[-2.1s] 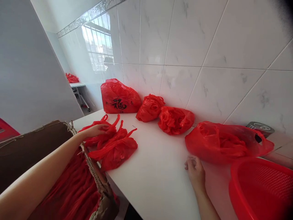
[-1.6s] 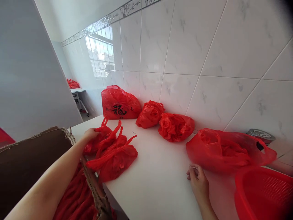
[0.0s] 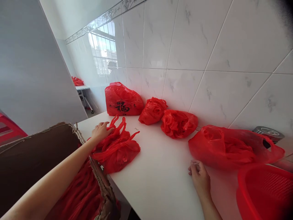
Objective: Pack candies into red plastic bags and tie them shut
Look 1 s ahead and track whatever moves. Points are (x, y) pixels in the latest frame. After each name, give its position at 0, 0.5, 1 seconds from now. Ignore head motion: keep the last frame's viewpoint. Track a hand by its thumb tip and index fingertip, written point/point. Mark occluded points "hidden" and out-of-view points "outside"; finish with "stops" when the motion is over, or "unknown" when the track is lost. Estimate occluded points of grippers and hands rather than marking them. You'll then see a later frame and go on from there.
left hand: (114, 127)/(109, 122) (109, 128)/(106, 125) (109, 131)/(107, 128)

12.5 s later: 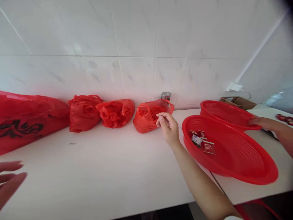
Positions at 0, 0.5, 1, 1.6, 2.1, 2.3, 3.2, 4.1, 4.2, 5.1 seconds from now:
open red bag stuffed with spare bags: (150, 116) (150, 116) (150, 116) (147, 120) (146, 117) (158, 116) (164, 118) (158, 109) stops
thin red plastic bag: hidden hidden hidden hidden hidden hidden (166, 101) (147, 155) (145, 161) (148, 166)
right hand: (160, 119)/(156, 117) (152, 124)/(150, 123) (155, 119)/(156, 114) (153, 121)/(154, 118) (154, 113)/(150, 110) (155, 104)/(152, 102) (176, 91)/(172, 90) (165, 145)/(159, 146) (155, 164)/(150, 165) (204, 134)/(192, 124)

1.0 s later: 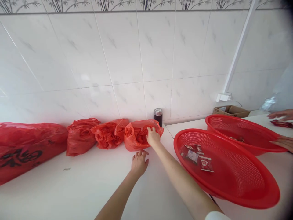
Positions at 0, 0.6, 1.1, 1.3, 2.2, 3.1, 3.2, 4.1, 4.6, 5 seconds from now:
open red bag stuffed with spare bags: (142, 134) (139, 139) (137, 136) (147, 134) (153, 136) (147, 127) stops
thin red plastic bag: hidden hidden hidden hidden (152, 119) (127, 179) (125, 185) (137, 191) (140, 190) (141, 190)
left hand: (147, 160)/(148, 155) (146, 161)/(148, 154) (144, 153)/(146, 147) (145, 154)/(147, 148) (156, 155)/(157, 144) (129, 166)/(132, 161) (130, 171)/(132, 170) (109, 194)/(113, 190) unknown
right hand: (147, 136)/(148, 131) (145, 138)/(147, 136) (144, 131)/(140, 129) (142, 123)/(140, 121) (160, 110)/(157, 110) (141, 167)/(136, 169) (131, 188)/(128, 190) (185, 151)/(176, 141) (184, 161)/(182, 150) (185, 154)/(184, 148)

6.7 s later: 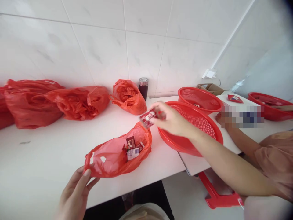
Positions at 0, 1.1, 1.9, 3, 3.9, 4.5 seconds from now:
thin red plastic bag: (120, 154) (98, 135) (109, 165) (88, 161) (106, 158) (115, 143)
left hand: (89, 168)/(94, 168) (1, 122)/(3, 114) (110, 130)/(96, 141) (94, 122)/(100, 131) (93, 139)/(102, 137) (90, 139)/(96, 145)
right hand: (151, 120)/(148, 111) (148, 104)/(147, 110) (84, 117)/(71, 113) (107, 131)/(106, 121) (108, 130)/(109, 136) (137, 122)/(135, 125)

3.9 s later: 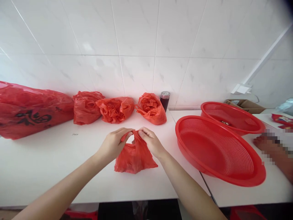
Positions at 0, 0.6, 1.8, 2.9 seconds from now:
thin red plastic bag: (135, 156) (138, 146) (136, 143) (135, 151)
left hand: (127, 138)/(133, 138) (121, 139)/(124, 145) (131, 132)/(130, 135) (110, 151)/(113, 161)
right hand: (140, 132)/(138, 138) (158, 131)/(156, 133) (145, 135)/(144, 137) (151, 134)/(155, 135)

